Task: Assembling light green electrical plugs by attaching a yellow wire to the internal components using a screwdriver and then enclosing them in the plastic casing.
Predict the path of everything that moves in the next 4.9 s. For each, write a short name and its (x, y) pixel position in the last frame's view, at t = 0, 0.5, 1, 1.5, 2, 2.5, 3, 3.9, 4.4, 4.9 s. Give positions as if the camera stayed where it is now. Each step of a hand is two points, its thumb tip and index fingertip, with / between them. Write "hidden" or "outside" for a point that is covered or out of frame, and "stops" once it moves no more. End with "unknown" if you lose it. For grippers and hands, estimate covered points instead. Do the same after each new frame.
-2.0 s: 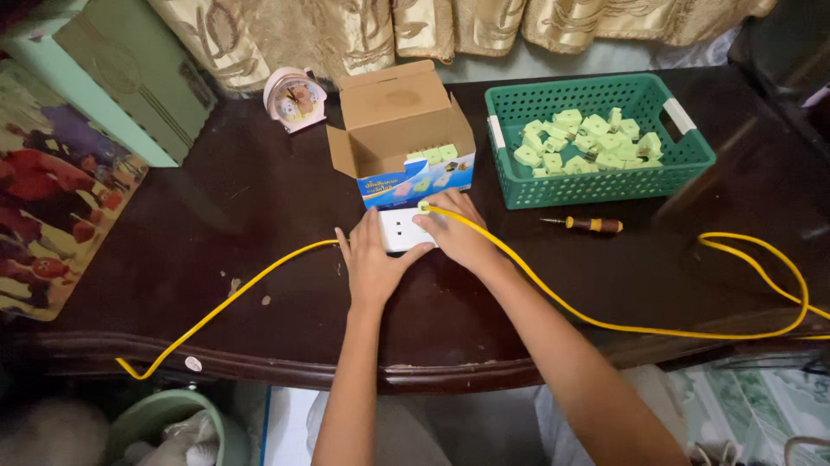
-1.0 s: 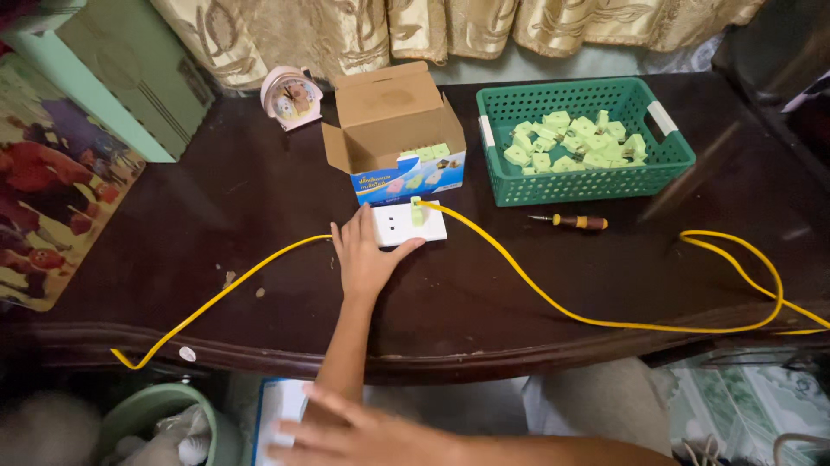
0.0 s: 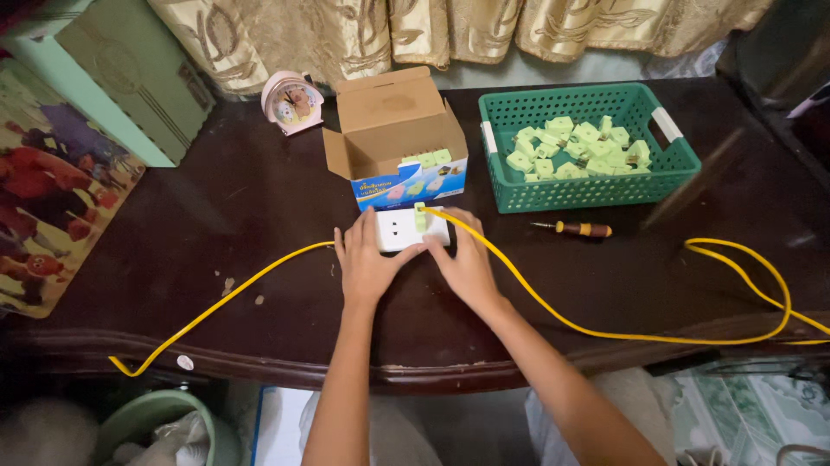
right hand: (424, 238)/(438, 211) (415, 214)/(415, 198) (416, 215)/(415, 201) (410, 217)/(413, 204) (413, 216)/(414, 203) (412, 216)/(414, 203) (411, 220)/(416, 208) (419, 214)/(419, 204) (412, 220)/(418, 210) (413, 220)/(418, 210)

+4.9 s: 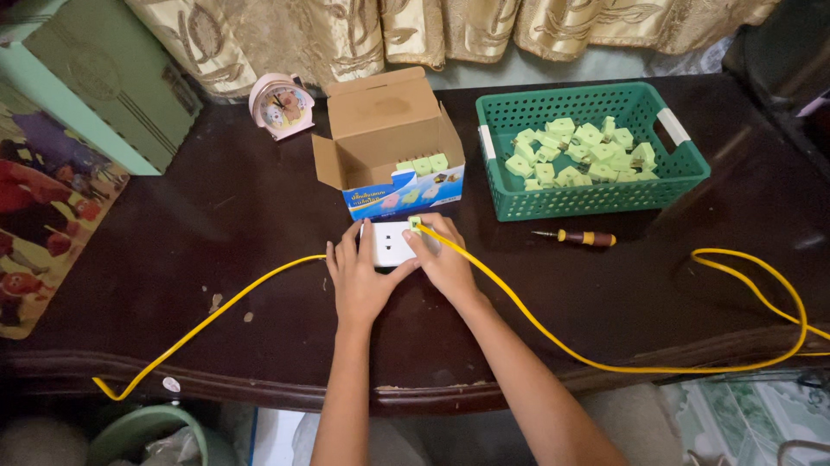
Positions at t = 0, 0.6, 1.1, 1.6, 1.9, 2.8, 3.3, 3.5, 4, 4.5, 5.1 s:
right hand: (407, 234)/(413, 222) (405, 237)/(411, 224) (405, 239)/(410, 224) (420, 241)/(415, 218) (446, 234)/(437, 223) (443, 235)/(433, 228) stops

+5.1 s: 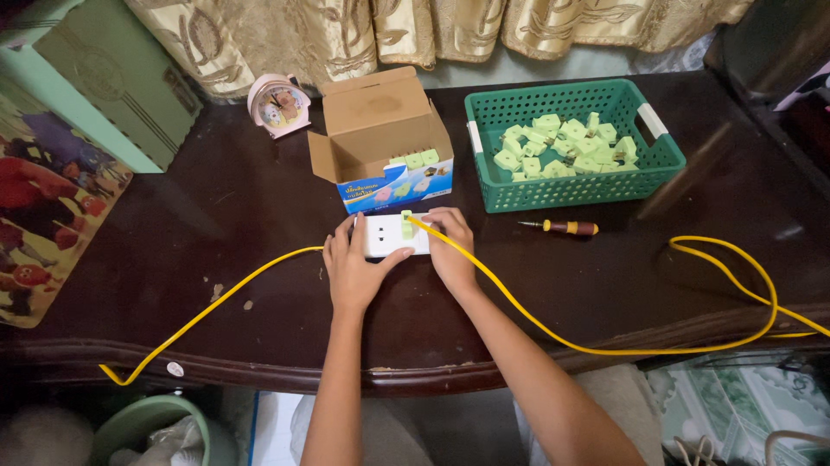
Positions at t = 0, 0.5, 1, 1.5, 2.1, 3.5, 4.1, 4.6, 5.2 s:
light green plug: (407, 224) (407, 224) (407, 224) (407, 224) (407, 222) (416, 215) (425, 216) (496, 245) (498, 252)
long yellow wire: (594, 351) (594, 351) (594, 351) (594, 351) (594, 353) (597, 364) (595, 372) (659, 338) (724, 245)
left hand: (413, 251)/(360, 214) (413, 251)/(360, 214) (414, 252)/(360, 214) (413, 252)/(360, 214) (409, 253)/(360, 215) (414, 254)/(361, 215) (424, 249)/(413, 217) (499, 257)/(497, 236) (499, 260)/(500, 238)
right hand: (434, 225)/(424, 220) (434, 225)/(424, 222) (435, 226)/(425, 222) (431, 229)/(422, 221) (399, 237)/(407, 213) (408, 223)/(420, 219) (419, 223)/(421, 216) (621, 219)/(586, 218) (726, 235)/(704, 263)

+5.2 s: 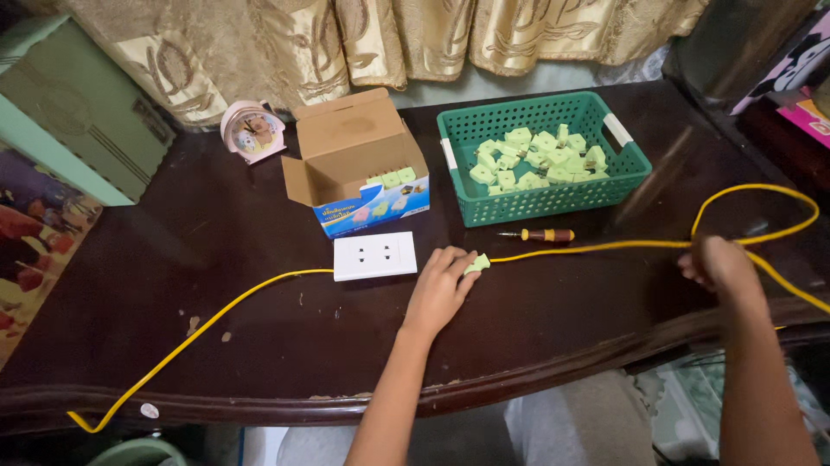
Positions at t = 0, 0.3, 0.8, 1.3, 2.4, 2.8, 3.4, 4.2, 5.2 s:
long yellow wire: (694, 243) (677, 244) (661, 219) stops
maroon and yellow screwdriver: (542, 236) (542, 236) (542, 236) (524, 226) (479, 231) stops
right hand: (695, 234)/(677, 262) (675, 229)/(700, 250) (617, 217)/(637, 226) (546, 230)/(554, 219) (483, 221)/(490, 217) (479, 218)/(482, 215) (477, 225)/(489, 215) (480, 236)/(492, 220) (487, 231)/(486, 222)

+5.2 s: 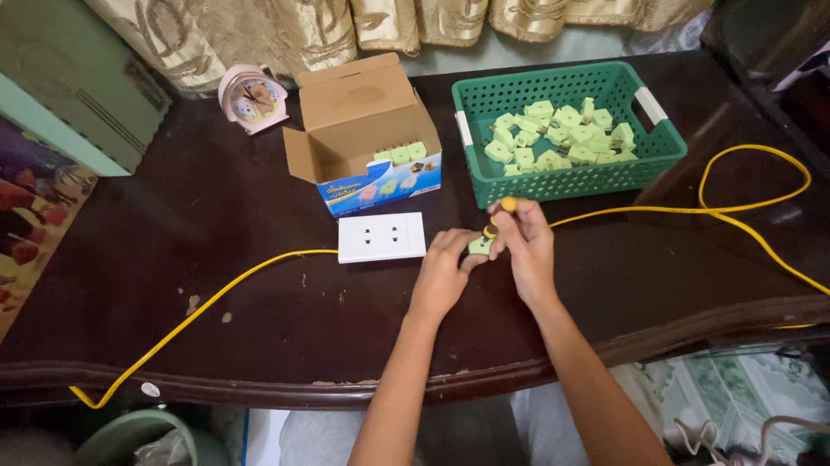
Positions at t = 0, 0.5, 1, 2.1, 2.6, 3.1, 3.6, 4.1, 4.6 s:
right hand: (502, 212)/(502, 202) (508, 212)/(515, 198) (511, 211)/(500, 190) (502, 213)/(507, 205) (507, 209)/(509, 199) (518, 203)/(512, 193) (510, 208)/(509, 187) stops

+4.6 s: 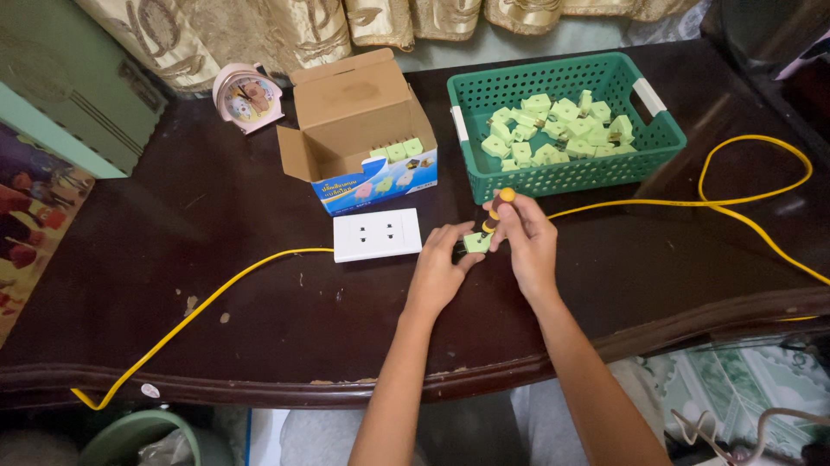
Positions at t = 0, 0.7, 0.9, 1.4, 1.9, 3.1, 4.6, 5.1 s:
maroon and yellow screwdriver: (497, 214) (499, 210) (502, 215) (500, 215) (497, 213) (521, 207) (535, 203) (526, 207)
left hand: (481, 256)/(473, 223) (482, 256)/(474, 223) (482, 256)/(475, 223) (482, 257)/(475, 224) (481, 257)/(474, 224) (485, 268)/(476, 229) (491, 268)/(477, 237) (485, 268)/(479, 249)
right hand: (506, 205)/(497, 195) (503, 208)/(499, 191) (502, 206)/(502, 191) (501, 207)/(498, 191) (504, 207)/(508, 181) (537, 196)/(532, 191) (548, 194)/(566, 184) (539, 217)/(545, 202)

